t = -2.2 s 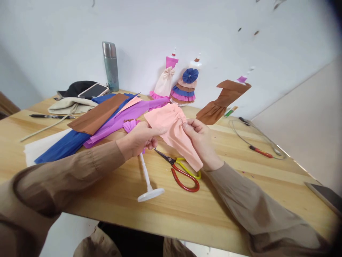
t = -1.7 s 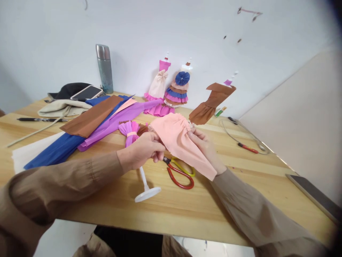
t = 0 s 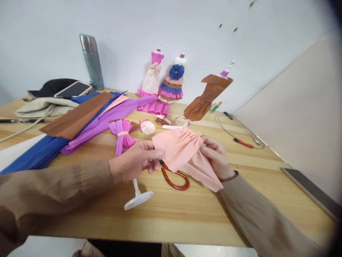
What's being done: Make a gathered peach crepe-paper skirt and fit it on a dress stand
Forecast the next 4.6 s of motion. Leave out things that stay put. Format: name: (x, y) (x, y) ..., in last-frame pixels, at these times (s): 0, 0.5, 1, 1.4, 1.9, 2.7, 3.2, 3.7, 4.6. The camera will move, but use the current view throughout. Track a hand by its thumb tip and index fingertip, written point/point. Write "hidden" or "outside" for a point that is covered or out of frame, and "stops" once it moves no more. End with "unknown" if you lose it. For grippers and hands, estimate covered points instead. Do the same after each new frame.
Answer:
peach crepe-paper skirt gathered on a white ring: (183, 151) (181, 150) (174, 151) (169, 138) (169, 140) (169, 131) (170, 131) (171, 132) (174, 132)
left hand: (172, 153)/(165, 159) (165, 157)/(166, 153) unknown
right hand: (199, 147)/(198, 147) (198, 145)/(196, 145) (185, 142)/(187, 142) (180, 127)/(183, 129) (177, 130)/(175, 127) (183, 125)/(187, 127) (183, 124)/(186, 129) (183, 123)/(181, 128) (182, 123)/(192, 128)

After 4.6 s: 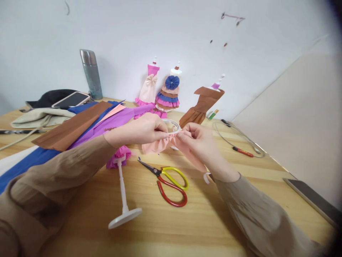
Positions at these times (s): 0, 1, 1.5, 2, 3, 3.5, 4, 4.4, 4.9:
peach crepe-paper skirt gathered on a white ring: (168, 143) (171, 143) (176, 152) (171, 153) (168, 146) (169, 121) (167, 127) (168, 136) (165, 144)
left hand: (170, 134)/(157, 143) (166, 136)/(159, 143) (168, 138)/(163, 145) (174, 136)/(166, 142) (170, 135)/(162, 140) (163, 112)/(157, 118) unknown
right hand: (177, 135)/(187, 140) (180, 132)/(184, 136) (181, 137)/(178, 133) (177, 136)/(177, 135) (173, 138)/(173, 128) (192, 125)/(178, 123) (169, 141)/(172, 145) (173, 145)/(178, 145) (181, 130)/(184, 137)

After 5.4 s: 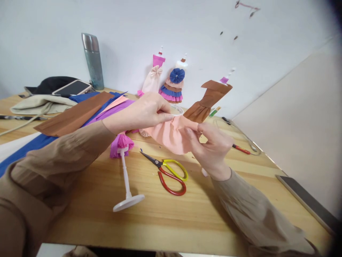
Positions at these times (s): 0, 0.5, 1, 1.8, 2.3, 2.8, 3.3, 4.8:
peach crepe-paper skirt gathered on a white ring: (173, 134) (178, 133) (182, 145) (178, 146) (176, 146) (177, 142) stops
left hand: (173, 117)/(158, 122) (173, 116)/(159, 121) (182, 125)/(167, 131) (178, 126)/(169, 133) (181, 127)/(170, 135) (177, 123)/(162, 129) (178, 125)/(162, 129) (175, 124)/(164, 131)
right hand: (188, 128)/(194, 141) (194, 127)/(195, 122) (188, 129)/(188, 131) (183, 129)/(188, 132) (181, 129)/(190, 133) (183, 128)/(188, 134) (180, 131)/(183, 135) (184, 133)/(189, 133)

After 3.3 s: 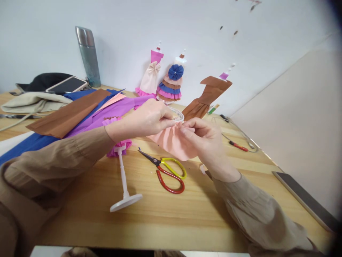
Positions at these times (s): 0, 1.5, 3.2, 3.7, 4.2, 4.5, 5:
peach crepe-paper skirt gathered on a white ring: (173, 141) (174, 140) (173, 143) (168, 145) (173, 133) (173, 132) (161, 142)
right hand: (178, 128)/(181, 133) (182, 130)/(187, 131) (179, 126)/(186, 123) (178, 131)/(179, 127) (192, 130)/(191, 132) (190, 131)/(190, 131) (180, 138)/(181, 138)

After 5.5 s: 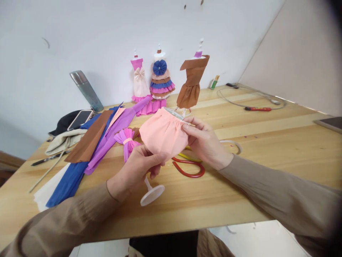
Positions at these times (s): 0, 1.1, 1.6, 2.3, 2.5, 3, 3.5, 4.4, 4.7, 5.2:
peach crepe-paper skirt gathered on a white ring: (164, 133) (171, 147) (175, 142) (173, 143) (173, 142) (175, 144) stops
left hand: (174, 153)/(164, 163) (177, 129)/(175, 138) (171, 126)/(166, 136) (172, 129)/(167, 138) (173, 129)/(166, 139) (175, 130)/(164, 139) (177, 131)/(167, 140) (173, 130)/(162, 140) stops
right hand: (180, 126)/(183, 126) (178, 133)/(175, 123) (184, 122)/(186, 127) (182, 129)/(185, 132) (182, 130)/(185, 136) (181, 129)/(185, 135) (180, 130)/(186, 136) (182, 132)/(184, 133) (183, 132)/(183, 136) (182, 131)/(184, 132)

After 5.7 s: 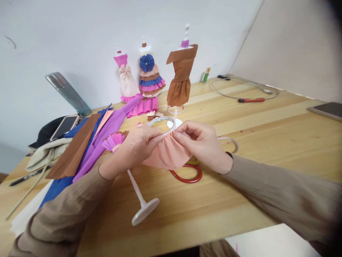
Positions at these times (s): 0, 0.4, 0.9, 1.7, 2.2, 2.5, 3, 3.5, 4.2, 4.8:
peach crepe-paper skirt gathered on a white ring: (169, 152) (170, 152) (171, 152) (158, 140) (155, 135) (158, 137) (159, 137) (158, 135) (162, 127) (164, 132)
left hand: (163, 135)/(157, 145) (164, 135)/(155, 147) (166, 135)/(158, 147) (150, 124)/(144, 136) (141, 118)/(131, 131) (142, 119)/(133, 132) (145, 120)/(141, 133) (145, 117)/(137, 132) (153, 118)/(157, 125) (153, 124)/(159, 119)
right hand: (172, 134)/(176, 138) (172, 133)/(179, 137) (171, 134)/(179, 138) (174, 131)/(174, 135) (173, 135)/(174, 139) (172, 146)/(172, 152) (167, 154)/(171, 160) (165, 163)/(164, 160) unknown

